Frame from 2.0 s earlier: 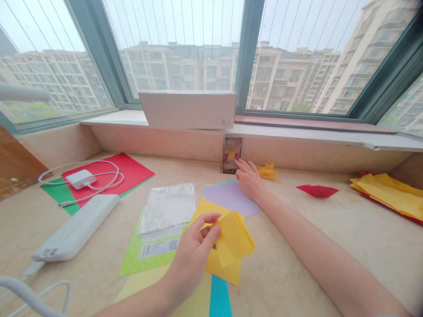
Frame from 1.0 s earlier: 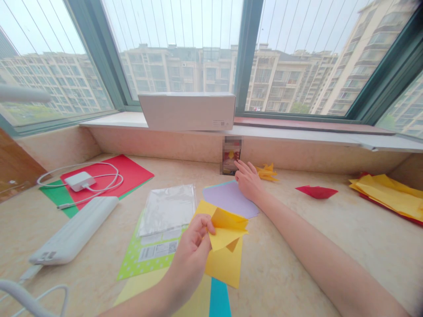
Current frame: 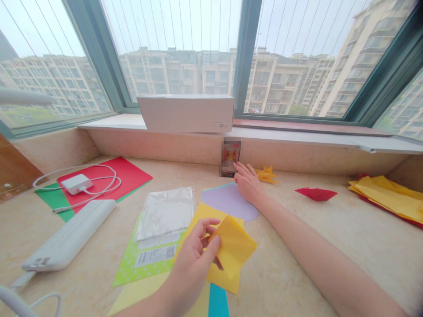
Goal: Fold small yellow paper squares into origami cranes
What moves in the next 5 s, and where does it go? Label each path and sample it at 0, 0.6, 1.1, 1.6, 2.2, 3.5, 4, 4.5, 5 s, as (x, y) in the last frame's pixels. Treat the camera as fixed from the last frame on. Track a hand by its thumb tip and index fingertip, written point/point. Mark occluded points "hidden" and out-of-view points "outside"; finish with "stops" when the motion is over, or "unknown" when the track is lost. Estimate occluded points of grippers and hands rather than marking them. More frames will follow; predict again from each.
folded yellow origami paper: (235, 245) (236, 247) (234, 245) (231, 239) (243, 253) (239, 268) (239, 271) stops
left hand: (223, 234)/(222, 228) (224, 235)/(223, 231) (222, 233)/(221, 227) (218, 232)/(219, 231) (234, 251)/(229, 235) (241, 265)/(232, 248) (244, 277)/(241, 254) (243, 275)/(243, 262) (244, 276)/(243, 263)
right hand: (238, 179)/(236, 184) (238, 179)/(235, 183) (238, 179)/(235, 184) (243, 182)/(236, 183) (255, 249)/(251, 235) (254, 271)/(251, 241) (254, 270)/(248, 239) (255, 273)/(249, 241) (256, 273)/(249, 243)

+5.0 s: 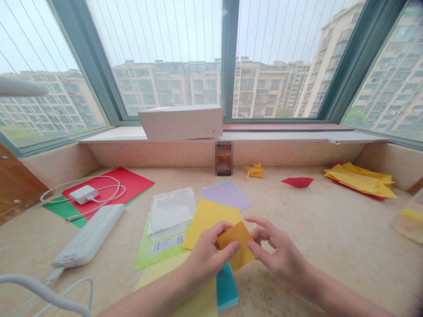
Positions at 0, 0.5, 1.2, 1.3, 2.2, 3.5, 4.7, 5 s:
right hand: (250, 243)/(243, 221) (251, 244)/(244, 224) (252, 245)/(245, 224) (252, 246)/(244, 225) (252, 247)/(245, 226) (252, 247)/(244, 228) (252, 246)/(243, 228) (259, 233)/(249, 221)

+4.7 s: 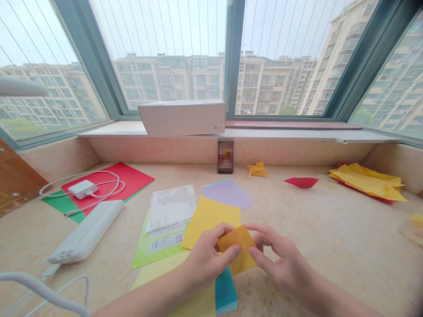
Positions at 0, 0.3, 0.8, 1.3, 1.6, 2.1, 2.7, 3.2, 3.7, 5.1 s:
folded yellow origami paper: (239, 247) (240, 246) (227, 227) (227, 223) (233, 235) (238, 230) (236, 231) (241, 246) (244, 246) (244, 253)
left hand: (243, 248)/(242, 242) (241, 245)/(241, 238) (228, 223)/(222, 211) (227, 221)/(221, 205) (237, 233)/(233, 214) (238, 237)/(230, 206) (230, 227)/(231, 226) (239, 239)/(232, 217) (236, 236)/(235, 221) (238, 253)/(230, 263)
right hand: (253, 249)/(244, 230) (261, 235)/(251, 222) (229, 173)/(225, 176) (245, 188)/(237, 189) (255, 235)/(246, 223) (251, 232)/(250, 209) (263, 230)/(255, 219) (254, 239)/(251, 228) (257, 236)/(259, 238) (255, 257)/(246, 237)

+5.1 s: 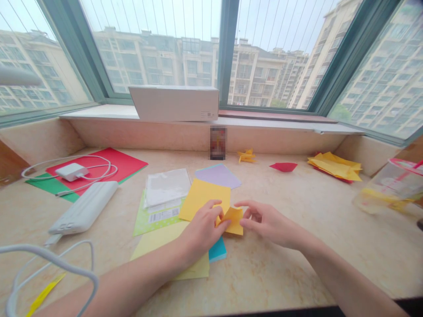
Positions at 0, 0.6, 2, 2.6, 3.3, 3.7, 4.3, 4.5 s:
left hand: (227, 221)/(220, 228) (231, 218)/(224, 232) (231, 227)/(239, 225) (229, 229)/(243, 221) (230, 227)/(232, 217) (227, 223)/(229, 201) (222, 211)/(224, 207) (227, 209)/(225, 206)
right hand: (240, 221)/(234, 208) (243, 226)/(233, 210) (249, 221)/(244, 217) (247, 218)/(243, 218) (245, 209)/(240, 201) (246, 214)/(245, 217) (243, 215)/(241, 217) (242, 211)/(242, 209)

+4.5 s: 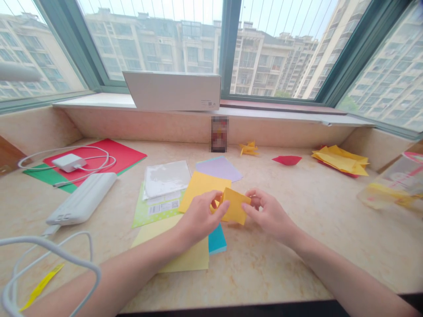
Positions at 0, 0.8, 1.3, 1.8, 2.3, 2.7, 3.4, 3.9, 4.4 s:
folded yellow origami paper: (235, 206) (235, 225) (236, 224) (236, 223) stops
left hand: (228, 203)/(226, 199) (226, 217)/(227, 215) (232, 234)/(221, 238) (227, 252)/(235, 251) (226, 257)/(236, 252) unknown
right hand: (243, 204)/(243, 202) (241, 222)/(238, 228) (238, 221)/(247, 230) (237, 217)/(243, 225) (236, 219)/(241, 224) (238, 218)/(242, 222) (238, 216)/(241, 216) (244, 218)/(243, 220) (245, 220)/(249, 224)

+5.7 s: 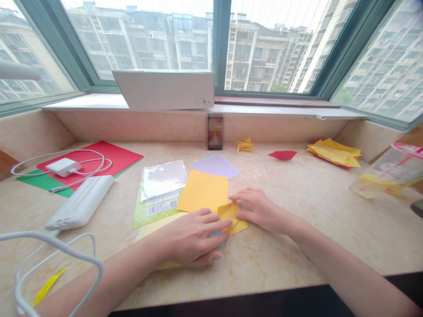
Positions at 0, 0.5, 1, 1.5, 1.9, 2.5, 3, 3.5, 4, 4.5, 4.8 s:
folded yellow origami paper: (231, 217) (238, 204) (241, 207) (239, 208) (240, 207) (241, 206) (240, 207) (240, 207) (240, 207) (240, 210) (239, 210)
left hand: (221, 255)/(228, 242) (232, 225)/(233, 216) (235, 226)/(240, 214) (235, 222)/(235, 206) (235, 224)/(236, 202) (233, 225)/(240, 206) (231, 224)/(241, 207) (229, 218)/(242, 206) (229, 220)/(239, 201) (235, 214)/(233, 213) (236, 208)/(238, 198)
right hand: (237, 215)/(228, 202) (243, 207)/(239, 199) (240, 203)/(235, 197) (242, 205)/(235, 204) (241, 204)/(236, 210) (243, 203)/(235, 191) (242, 207)/(232, 205) (248, 208)/(238, 205) (252, 210)/(238, 208) (248, 215)/(243, 216) (247, 211)/(237, 209)

